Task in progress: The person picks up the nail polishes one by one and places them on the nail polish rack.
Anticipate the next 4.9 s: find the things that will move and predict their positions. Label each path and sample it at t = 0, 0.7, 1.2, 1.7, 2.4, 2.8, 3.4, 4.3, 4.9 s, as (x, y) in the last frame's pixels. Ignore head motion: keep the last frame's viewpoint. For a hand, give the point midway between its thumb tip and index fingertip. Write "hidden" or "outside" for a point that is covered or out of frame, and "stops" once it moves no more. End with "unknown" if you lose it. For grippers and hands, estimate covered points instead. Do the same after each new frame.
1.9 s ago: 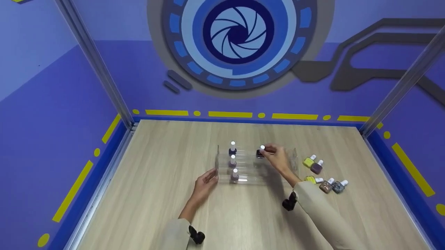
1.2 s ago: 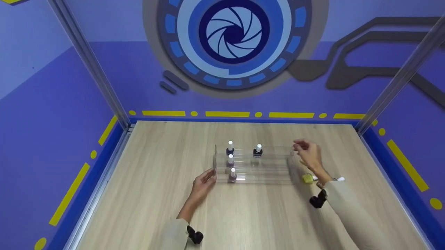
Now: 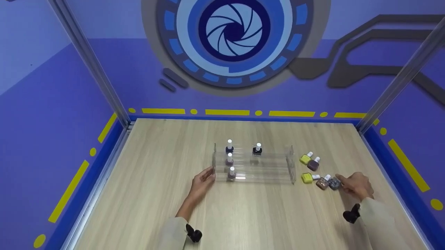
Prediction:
blue-gray glitter nail polish bottle: (335, 183) (340, 179) (338, 176) (331, 165) (324, 160) (315, 157) (301, 155) (271, 157) (260, 161)
right hand: (342, 186) (343, 178) (342, 172) (335, 162) (328, 158) (319, 155) (304, 153) (276, 156) (265, 161)

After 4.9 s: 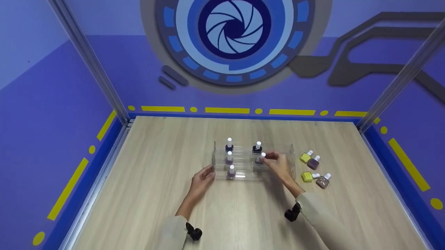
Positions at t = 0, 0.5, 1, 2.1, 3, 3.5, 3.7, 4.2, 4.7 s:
right hand: (264, 160) (260, 161) (265, 159) (332, 178) (328, 183) (326, 181) (327, 181) (329, 176) (331, 174)

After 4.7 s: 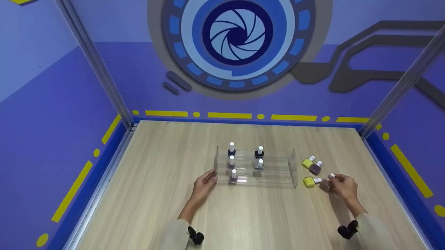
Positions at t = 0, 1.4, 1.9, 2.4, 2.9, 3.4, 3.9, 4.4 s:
copper glitter nail polish bottle: (328, 183) (308, 171) (296, 169) (284, 168) (272, 172) (264, 174) (261, 177) (260, 178)
right hand: (333, 179) (313, 168) (300, 168) (287, 168) (275, 173) (267, 174) (263, 177) (263, 177)

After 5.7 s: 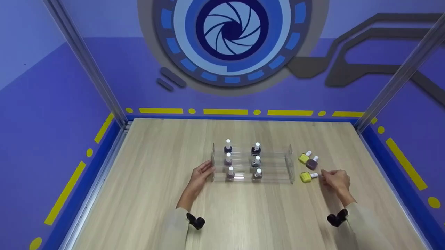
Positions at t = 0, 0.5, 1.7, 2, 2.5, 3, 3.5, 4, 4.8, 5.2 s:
yellow nail polish bottle: (307, 176) (307, 177) (316, 176) (317, 176) (319, 171) (312, 163) (304, 155) (296, 151) (285, 146) (280, 148)
right hand: (324, 176) (315, 179) (321, 173) (322, 171) (323, 167) (317, 159) (310, 154) (301, 149) (290, 145) (285, 147)

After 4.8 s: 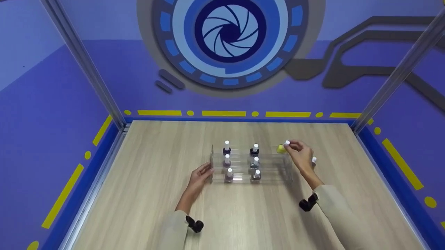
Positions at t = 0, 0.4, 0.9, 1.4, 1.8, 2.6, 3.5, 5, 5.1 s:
right hand: (288, 146) (283, 148) (281, 149) (299, 147) (316, 152) (317, 163) (316, 165) (318, 158) (318, 157)

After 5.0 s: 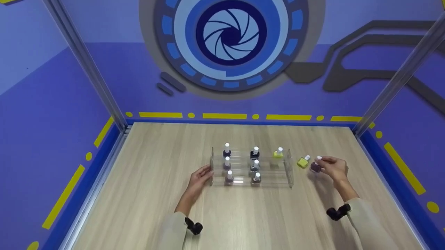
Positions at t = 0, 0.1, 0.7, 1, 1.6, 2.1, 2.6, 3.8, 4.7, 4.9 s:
plum purple nail polish bottle: (316, 165) (315, 164) (306, 160) (301, 159) (287, 161) (281, 164) (279, 168) stops
right hand: (319, 162) (318, 160) (312, 157) (306, 156) (292, 160) (285, 163) (282, 166) (314, 158) (309, 164) (308, 164)

